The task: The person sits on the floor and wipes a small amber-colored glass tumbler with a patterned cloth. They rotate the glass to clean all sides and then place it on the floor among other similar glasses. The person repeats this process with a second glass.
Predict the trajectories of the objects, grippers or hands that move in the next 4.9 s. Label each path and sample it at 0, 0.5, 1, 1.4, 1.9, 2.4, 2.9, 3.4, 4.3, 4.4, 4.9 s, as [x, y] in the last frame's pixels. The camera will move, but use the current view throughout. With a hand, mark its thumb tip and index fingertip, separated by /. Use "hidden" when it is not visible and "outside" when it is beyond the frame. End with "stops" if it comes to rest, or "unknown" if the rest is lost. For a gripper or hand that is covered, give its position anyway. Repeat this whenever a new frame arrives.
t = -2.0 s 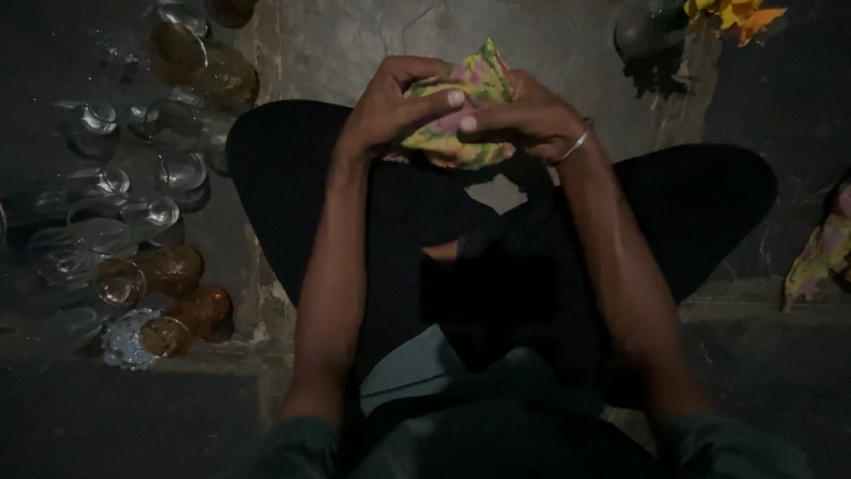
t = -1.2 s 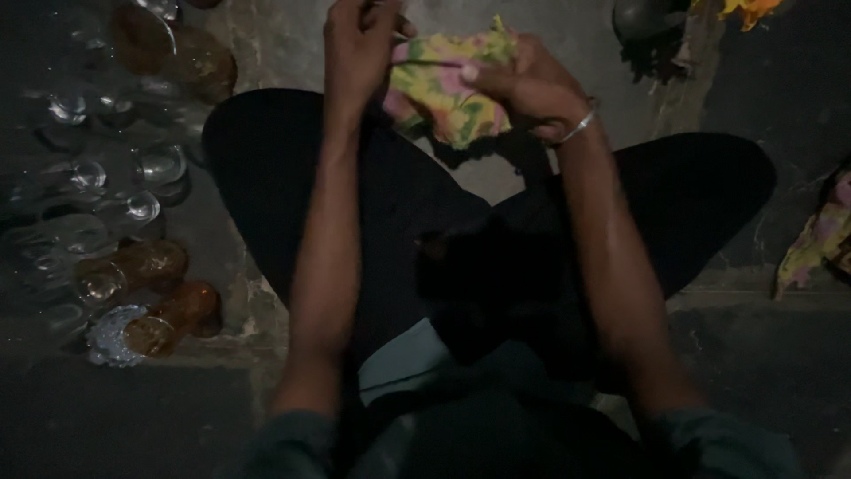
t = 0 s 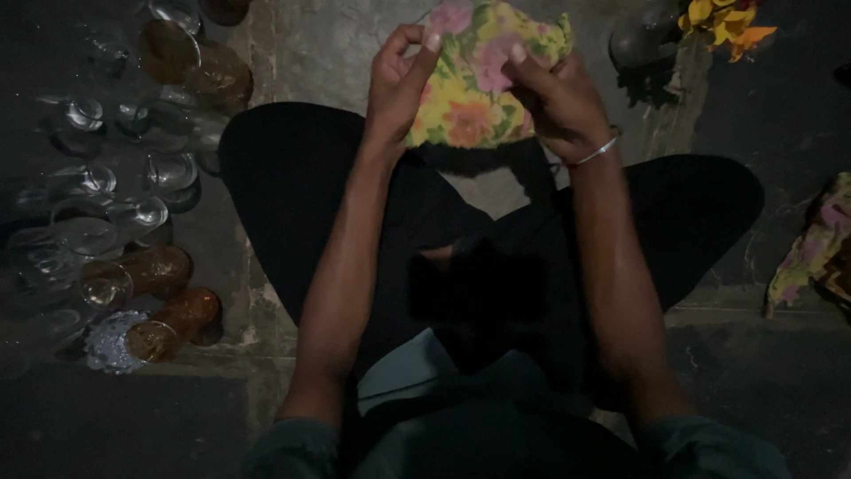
yellow floral cloth: [479, 77] [467, 65] [448, 64] [489, 27] [482, 33] [494, 19] outside outside outside [465, 6] outside
left hand: [437, 43]/[443, 42] [407, 36]/[416, 14] [412, 11]/outside outside outside outside outside outside [442, 2]/outside outside outside
right hand: [514, 56]/[501, 49] [565, 44]/[513, 32] [472, 56]/[470, 25] [492, 10]/outside [485, 19]/[478, 2] [492, 14]/[484, 1] outside [450, 15]/outside [436, 23]/outside [442, 47]/outside [435, 13]/outside

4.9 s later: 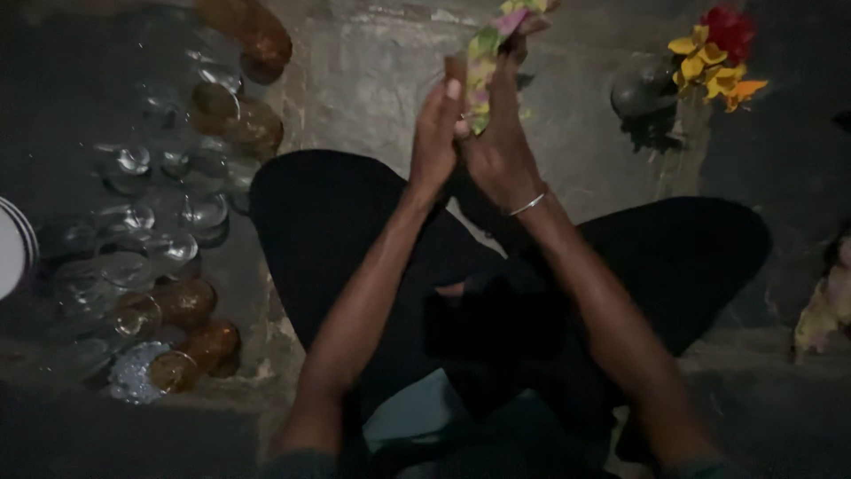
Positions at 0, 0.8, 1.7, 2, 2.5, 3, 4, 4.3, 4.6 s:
yellow floral cloth: [489, 56] [468, 73] [446, 114] [442, 110] [485, 74] [446, 123] [444, 108] [452, 110] [489, 59]
amber glass tumbler: [459, 87] [439, 86] [414, 79] [406, 69] [447, 97] [416, 91] [410, 78] [413, 82] [455, 121]
left hand: [448, 83]/[470, 91] [430, 90]/[446, 81] [390, 78]/[431, 78] [378, 72]/[420, 64] [420, 90]/[446, 69] [377, 75]/[422, 61] [382, 81]/[412, 78] [379, 79]/[415, 73] [421, 92]/[461, 92]
right hand: [455, 123]/[491, 53] [439, 140]/[467, 64] [417, 190]/[433, 115] [414, 206]/[422, 141] [450, 128]/[461, 74] [421, 190]/[426, 120] [412, 197]/[421, 133] [417, 198]/[429, 131] [468, 123]/[476, 63]

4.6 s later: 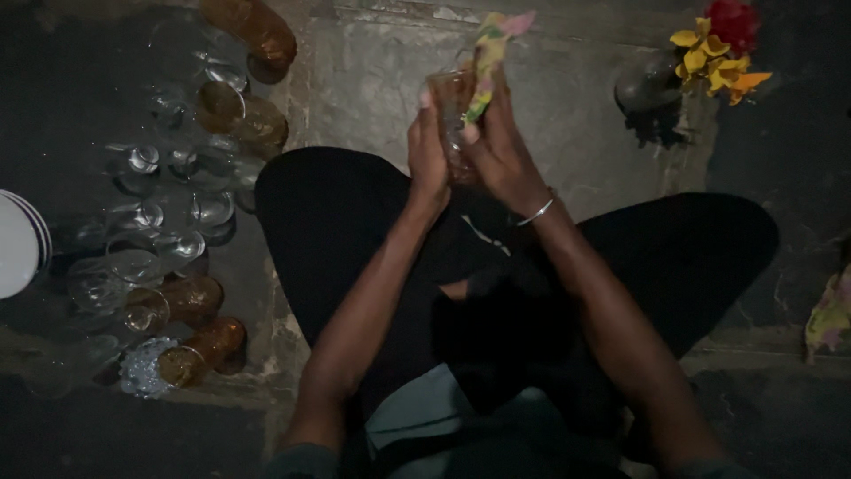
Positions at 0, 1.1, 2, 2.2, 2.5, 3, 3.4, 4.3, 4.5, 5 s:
yellow floral cloth: [488, 61] [451, 141] [478, 107] [428, 167] [488, 110] [515, 143] [503, 185] [496, 88] [507, 98] [511, 106]
amber glass tumbler: [456, 122] [419, 93] [434, 84] [414, 93] [470, 110] [488, 128] [498, 117] [447, 96] [458, 91] [460, 104]
left hand: [422, 95]/[462, 94] [397, 76]/[420, 67] [417, 94]/[438, 84] [398, 82]/[428, 76] [479, 117]/[482, 84] [490, 130]/[488, 84] [506, 141]/[493, 84] [460, 103]/[438, 79] [475, 115]/[445, 75] [484, 126]/[455, 78]
right hand: [468, 125]/[475, 65] [454, 146]/[451, 120] [438, 160]/[447, 99] [429, 187]/[430, 122] [494, 118]/[509, 65] [528, 92]/[487, 91] [515, 95]/[483, 99] [496, 111]/[527, 55] [510, 105]/[520, 62] [513, 107]/[516, 82]

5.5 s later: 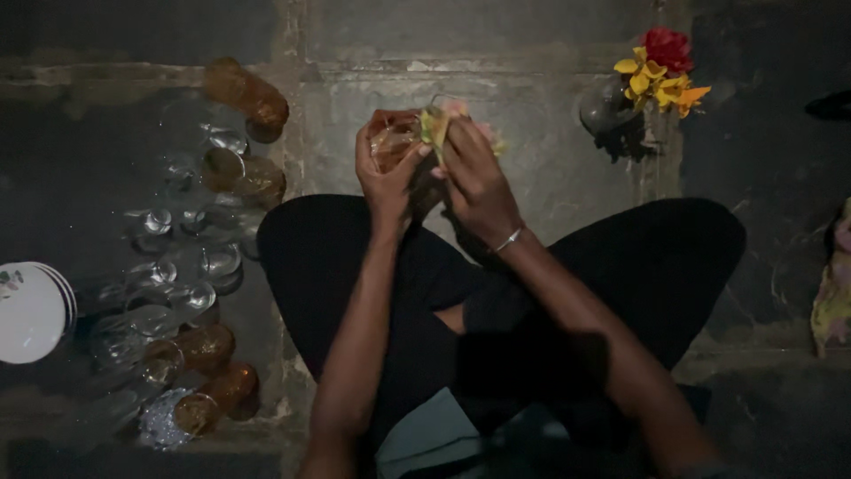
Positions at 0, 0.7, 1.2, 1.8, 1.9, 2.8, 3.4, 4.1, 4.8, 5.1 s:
yellow floral cloth: [441, 128] [471, 164] [483, 132] [516, 120] [512, 130] [494, 133] [441, 153] [509, 145] [554, 143] [559, 130]
amber glass tumbler: [399, 142] [440, 139] [417, 145] [425, 160] [434, 174] [418, 175] [423, 189] [434, 155] [405, 145] [408, 143]
left hand: [425, 147]/[390, 116] [459, 160]/[417, 113] [444, 151]/[402, 108] [440, 158]/[425, 121] [441, 168]/[440, 130] [412, 170]/[428, 128] [439, 165]/[432, 131] [398, 161]/[410, 122] [382, 140]/[384, 129] [384, 137]/[386, 128]
right hand: [438, 167]/[443, 134] [503, 120]/[464, 122] [490, 133]/[479, 140] [561, 105]/[533, 108] [538, 108]/[520, 120] [509, 125]/[501, 135] [461, 193]/[458, 174] [506, 167]/[497, 159] [598, 113]/[564, 113] [609, 109]/[563, 100]

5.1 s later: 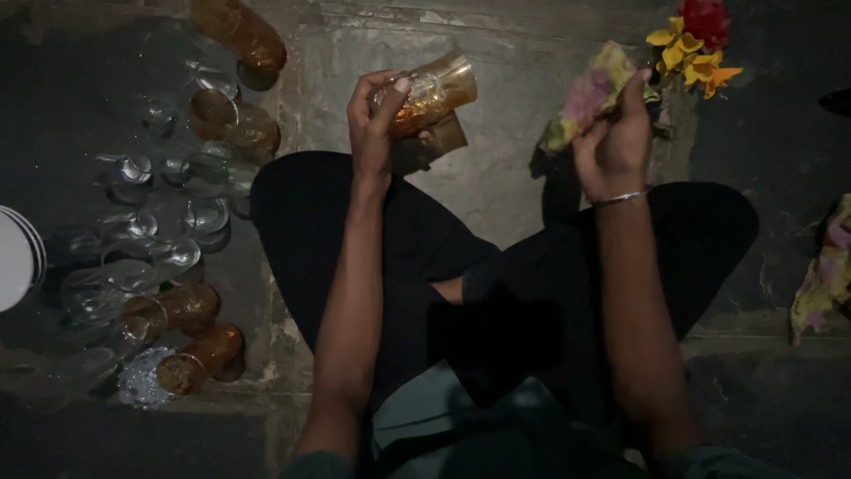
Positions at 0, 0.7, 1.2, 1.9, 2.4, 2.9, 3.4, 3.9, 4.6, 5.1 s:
yellow floral cloth: [590, 93] [509, 106] [468, 167] [474, 177] [452, 198] [450, 174] [463, 159] [490, 149] [462, 190] [462, 191]
amber glass tumbler: [427, 93] [438, 107] [441, 146] [463, 135] [446, 151] [447, 156] [452, 141] [481, 118] [446, 161] [445, 162]
left hand: [402, 83]/[402, 74] [401, 88]/[410, 79] [412, 111]/[428, 90] [415, 105]/[446, 90] [406, 124]/[461, 66] [414, 119]/[445, 89] [449, 99]/[447, 87] [439, 112]/[441, 72] [397, 164]/[499, 76] [400, 163]/[507, 84]
right hand: [650, 75]/[598, 60] [496, 169]/[489, 129] [455, 221]/[430, 163] [470, 213]/[448, 151] [463, 234]/[436, 151] [450, 225]/[436, 197] [455, 181]/[439, 138] [499, 202]/[464, 123] [461, 252]/[428, 179] [457, 247]/[426, 180]

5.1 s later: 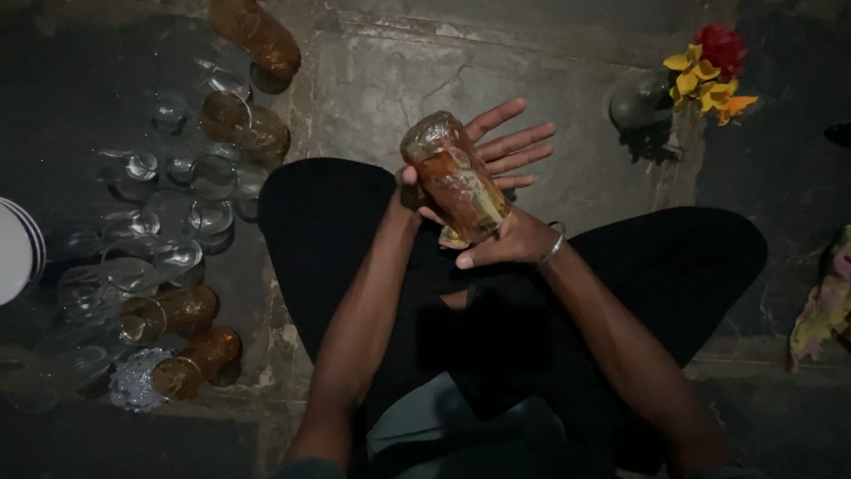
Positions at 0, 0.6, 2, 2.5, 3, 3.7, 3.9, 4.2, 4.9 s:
yellow floral cloth: [468, 206] [468, 202] [469, 186] [470, 179] stops
amber glass tumbler: [453, 177] [453, 174] [457, 160] stops
left hand: [410, 177]/[519, 103] [407, 170]/[513, 103] [417, 136]/[507, 93] [420, 128]/[502, 90] [419, 126]/[509, 99] stops
right hand: [460, 261]/[432, 194] [459, 253]/[433, 191] [454, 239]/[435, 178] [455, 227]/[439, 150] [455, 232]/[439, 158] stops

